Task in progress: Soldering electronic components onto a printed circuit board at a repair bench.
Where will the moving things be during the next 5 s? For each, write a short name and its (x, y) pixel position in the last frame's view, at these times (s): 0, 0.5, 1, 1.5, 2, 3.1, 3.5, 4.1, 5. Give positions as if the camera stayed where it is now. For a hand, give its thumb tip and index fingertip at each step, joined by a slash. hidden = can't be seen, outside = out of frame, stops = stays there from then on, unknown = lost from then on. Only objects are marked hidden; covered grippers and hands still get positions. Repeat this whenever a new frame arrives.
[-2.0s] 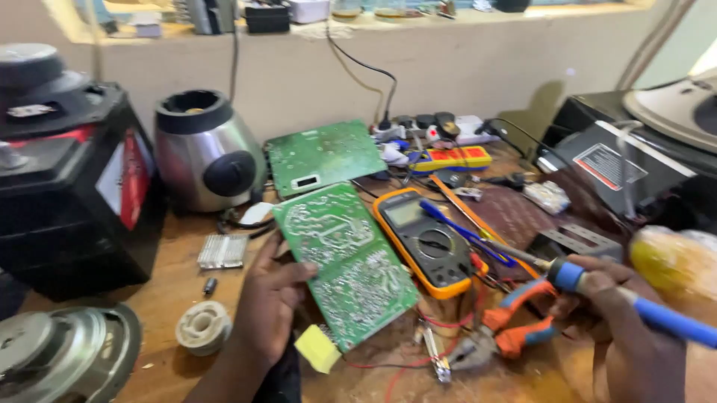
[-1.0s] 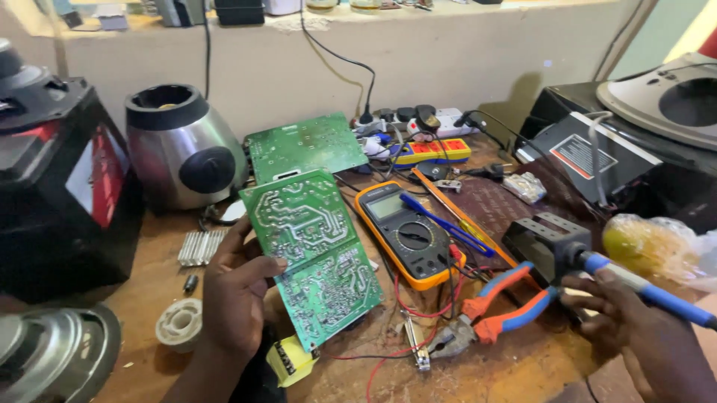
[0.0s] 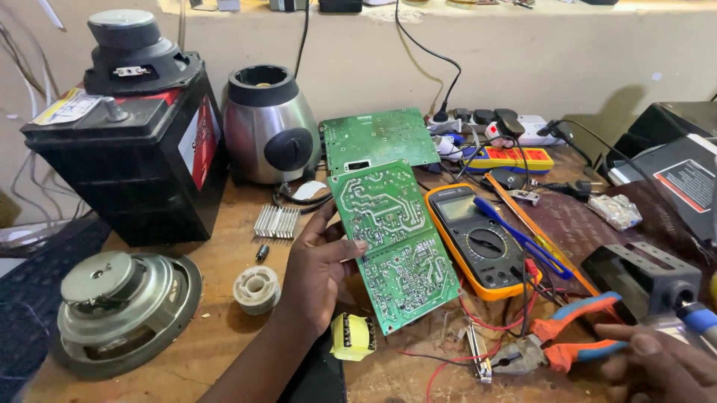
green and yellow power supply circuit board: (393, 245) (401, 245) (443, 254) (372, 228) (365, 236) (378, 250) stops
yellow transformer: (353, 337) (353, 337) (353, 337) (353, 337) (345, 335) (434, 298) (423, 319) (397, 270) (396, 267)
left hand: (364, 248)/(350, 197) (362, 228)/(356, 198) (352, 218)/(366, 212) (312, 205)/(309, 204) (327, 215)/(328, 206) (340, 232)/(311, 210) (340, 231)/(309, 215) (341, 231)/(310, 216) (341, 228)/(336, 230)
right hand: (636, 333)/(602, 332) (427, 326)/(431, 246) (505, 269)/(490, 256) (473, 312)/(455, 319) (339, 350)/(322, 317) (421, 300)/(417, 293) (415, 340)/(397, 303) (383, 301)/(374, 255) (394, 302)/(380, 254)

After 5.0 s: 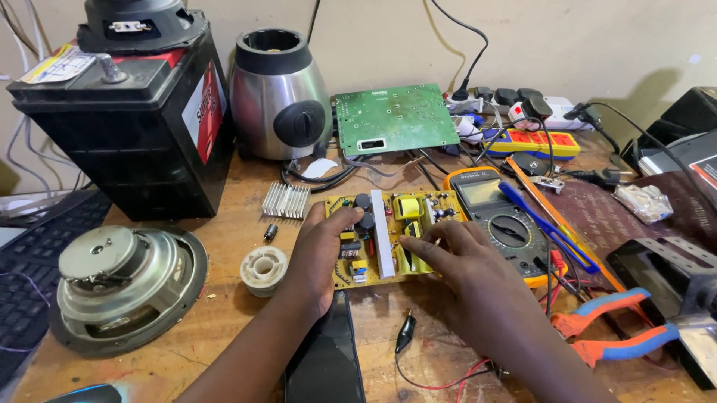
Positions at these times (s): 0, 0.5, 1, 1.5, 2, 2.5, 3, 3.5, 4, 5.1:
green and yellow power supply circuit board: (394, 238) (394, 238) (394, 241) (391, 247) (390, 248) (393, 249) (392, 249) (394, 249) (394, 251) (397, 255)
yellow transformer: (414, 255) (416, 255) (420, 256) (418, 257) (418, 254) (422, 256) (427, 261) (443, 249) (448, 244) (423, 264)
left hand: (359, 212)/(352, 213) (364, 202)/(322, 202) (364, 202)/(322, 205) (361, 209)/(321, 218) (360, 212)/(319, 219) (362, 211)/(321, 221) (357, 211)/(324, 218) (361, 212)/(323, 220) (360, 217)/(353, 225) (361, 221)/(357, 225)
right hand: (412, 292)/(400, 240) (417, 278)/(403, 240) (417, 278)/(412, 240) (416, 277)/(411, 243) (413, 277)/(414, 248) (425, 280)/(426, 261) (426, 286)/(422, 243) (450, 273)/(437, 233) (458, 263)/(448, 228) (414, 295)/(405, 244)

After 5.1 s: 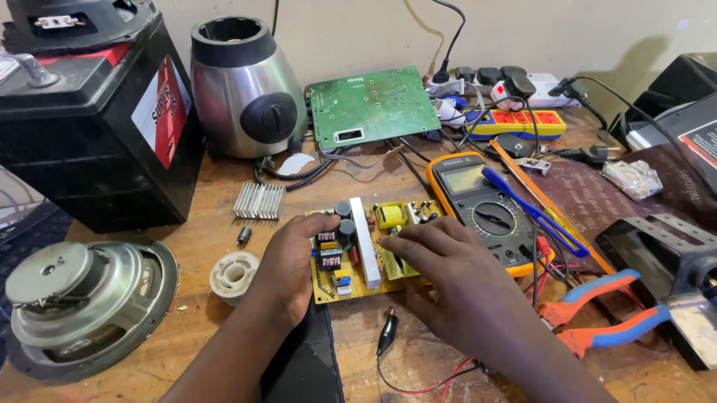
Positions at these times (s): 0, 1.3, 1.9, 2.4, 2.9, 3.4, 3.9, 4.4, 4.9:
left hand: (335, 218)/(332, 222) (338, 215)/(328, 226) (337, 216)/(330, 225) (338, 216)/(328, 225) (337, 215)/(329, 225) (337, 215)/(329, 225) (339, 216)/(327, 228) (338, 214)/(332, 225) (331, 205)/(347, 208)
right hand: (392, 293)/(379, 240) (410, 275)/(388, 247) (395, 297)/(393, 265) (399, 293)/(408, 278) (402, 286)/(404, 273) (404, 291)/(403, 274) (407, 288)/(399, 273) (409, 289)/(405, 281) (417, 296)/(397, 241)

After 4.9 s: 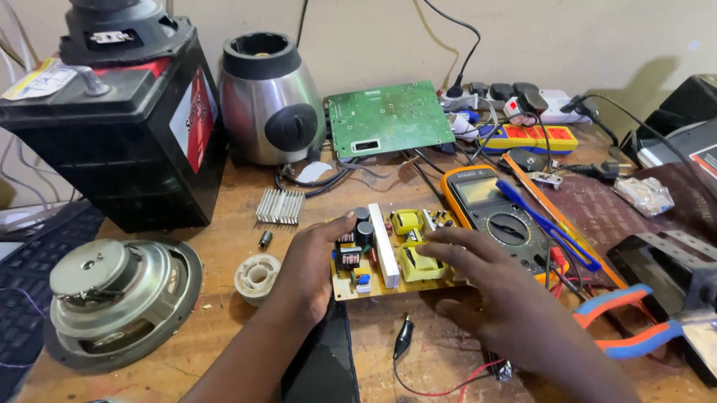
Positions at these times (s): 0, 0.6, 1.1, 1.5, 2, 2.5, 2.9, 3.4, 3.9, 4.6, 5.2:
green and yellow power supply circuit board: (394, 253) (392, 237) (432, 260) (432, 262) (433, 264) (430, 271) (432, 262) (448, 237) (427, 260) (426, 274) (439, 283)
yellow transformer: (420, 262) (429, 239) (431, 225) (432, 230) (429, 237) (427, 249) (427, 236) hidden hidden hidden hidden
left hand: (354, 214)/(367, 217) (335, 196)/(343, 208) (403, 265)/(431, 204) (399, 259)/(422, 213) (386, 273)/(422, 222) (393, 278)/(411, 241) (397, 266)/(416, 221) (405, 240)/(391, 197) (387, 248)/(393, 253) (375, 256)/(366, 275) (368, 254)/(373, 264)
right hand: (435, 304)/(417, 250) (444, 267)/(432, 224) (443, 253)/(424, 219) (461, 266)/(445, 225) (451, 265)/(443, 237) (482, 281)/(433, 241) (459, 265)/(449, 201) (506, 182)/(476, 157) (443, 215)/(448, 168) (437, 224)/(434, 213) (455, 219)/(446, 212)

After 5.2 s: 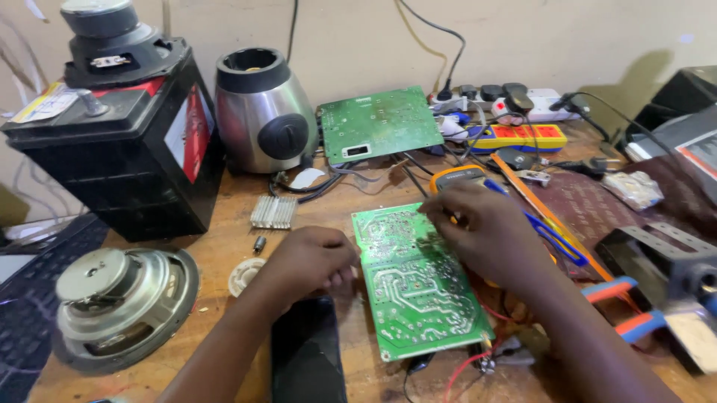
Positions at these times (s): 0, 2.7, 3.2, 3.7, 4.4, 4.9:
blue-handled soldering iron: hidden outside outside (568, 255) (489, 213) (479, 219)
left hand: (353, 253)/(358, 263) (343, 243)/(339, 244) (345, 243)/(351, 244) (346, 255)/(355, 252) (362, 248)/(365, 249) (366, 251)/(371, 244)

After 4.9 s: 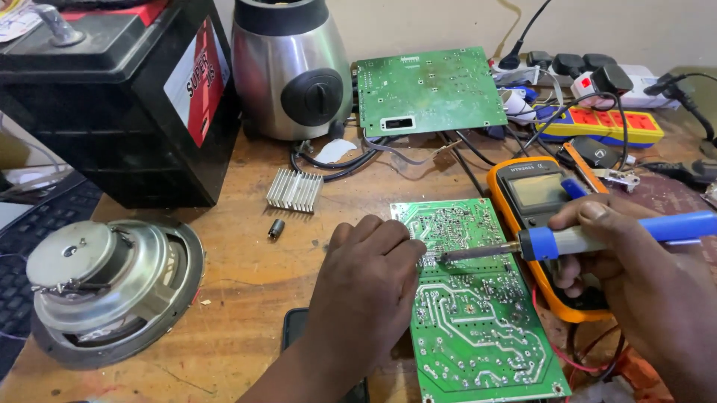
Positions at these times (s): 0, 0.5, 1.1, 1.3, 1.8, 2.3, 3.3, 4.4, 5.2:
blue-handled soldering iron: (566, 241) (564, 247) (563, 264) (562, 264) (561, 266) (562, 263) (555, 269) stops
right hand: (590, 206)/(551, 229) (586, 214)/(552, 234) (583, 233)/(558, 251) (583, 235)/(558, 253) (582, 235)/(558, 253) (582, 233)/(555, 251) (576, 241)/(553, 257) (574, 237)/(552, 250) (570, 236)/(545, 252)

